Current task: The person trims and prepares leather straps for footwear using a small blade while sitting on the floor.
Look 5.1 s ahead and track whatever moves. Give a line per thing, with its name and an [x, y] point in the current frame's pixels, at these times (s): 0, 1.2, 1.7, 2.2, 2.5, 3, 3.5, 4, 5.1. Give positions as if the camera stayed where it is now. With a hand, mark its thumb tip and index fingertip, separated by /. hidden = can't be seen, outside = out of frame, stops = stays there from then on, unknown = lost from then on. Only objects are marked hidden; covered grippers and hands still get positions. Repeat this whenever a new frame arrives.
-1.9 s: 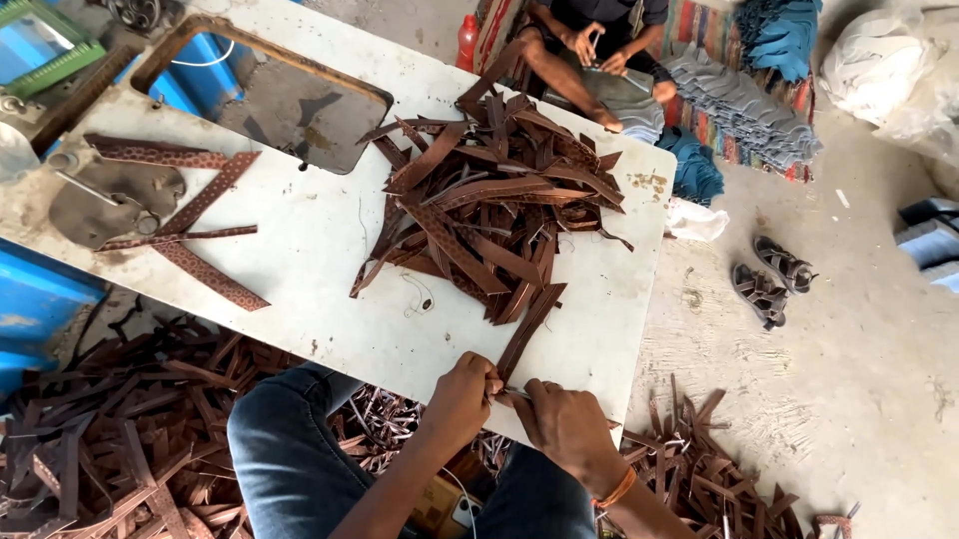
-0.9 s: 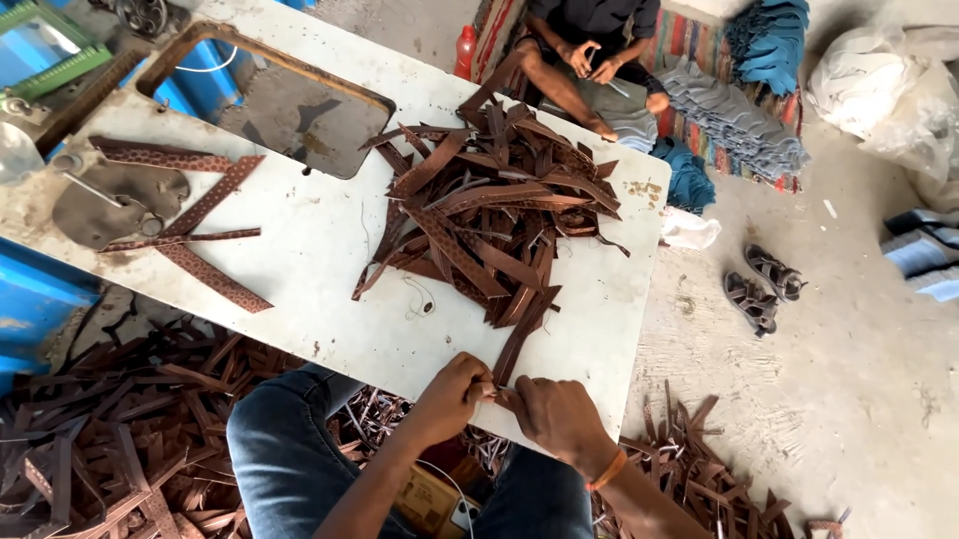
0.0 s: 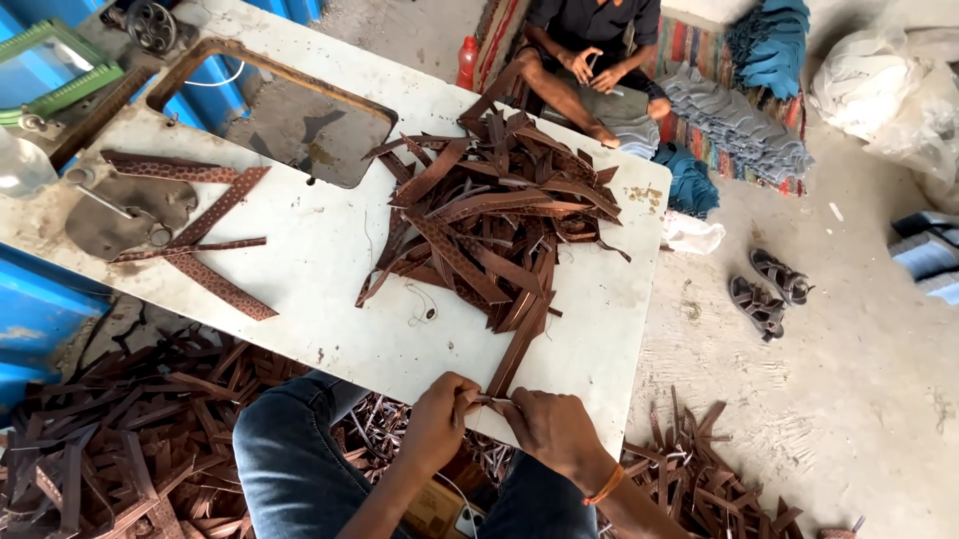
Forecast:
brown V-shaped leather strap: [448, 252] [448, 252] [448, 252] [448, 252] [447, 257] [510, 366] [501, 357] [498, 359] [500, 350]
left hand: [474, 397]/[470, 392] [460, 391]/[466, 388] [385, 419]/[391, 415] [399, 418]/[399, 415] [427, 431]/[423, 423] [459, 375]/[441, 336] [475, 387]/[495, 392] [498, 408]/[499, 394] [489, 410]/[493, 385]
right hand: [501, 407]/[520, 418] [498, 401]/[515, 404] [506, 432]/[525, 406] [359, 406]/[359, 374] [456, 276]/[471, 260] [572, 400]/[557, 372] [533, 432]/[545, 407] [538, 407]/[543, 382] [491, 414]/[489, 406]

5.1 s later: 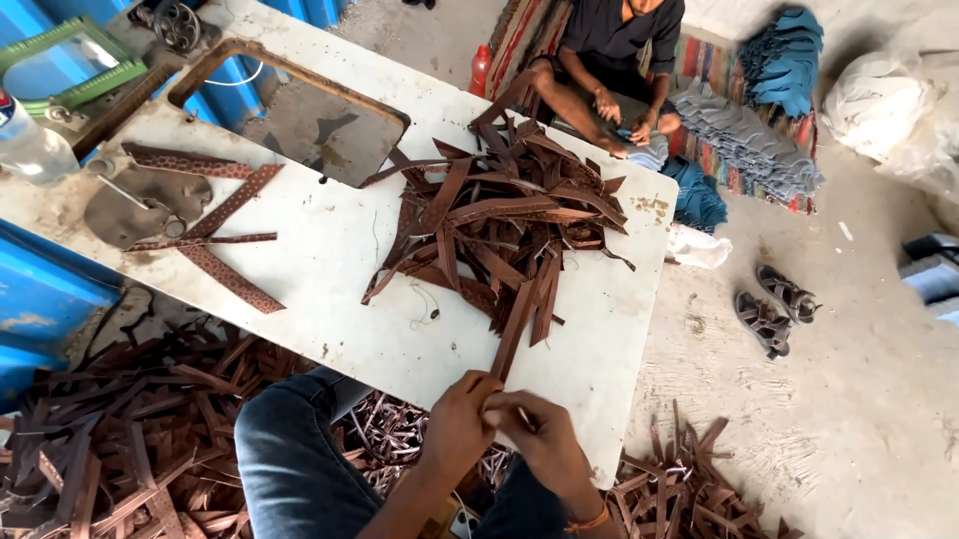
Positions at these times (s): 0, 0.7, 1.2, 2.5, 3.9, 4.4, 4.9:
left hand: [491, 413]/[495, 389] [501, 405]/[492, 401] [495, 400]/[485, 402] stops
right hand: [493, 415]/[491, 408] [515, 410]/[527, 406] [520, 416]/[534, 416] [516, 413]/[538, 430] [513, 411]/[530, 422] stops

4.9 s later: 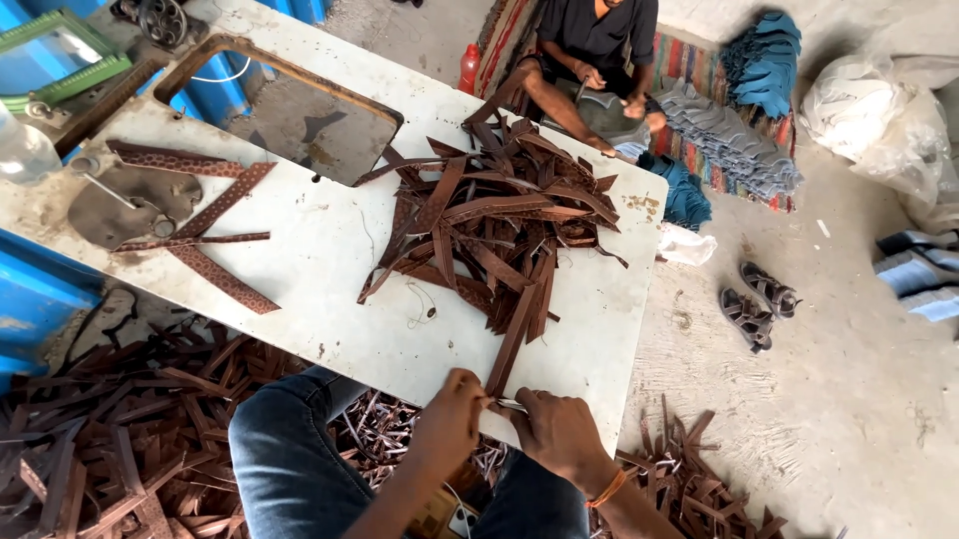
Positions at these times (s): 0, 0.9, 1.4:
left hand: [488, 400]/[481, 403] [466, 401]/[467, 406] [462, 399]/[466, 403]

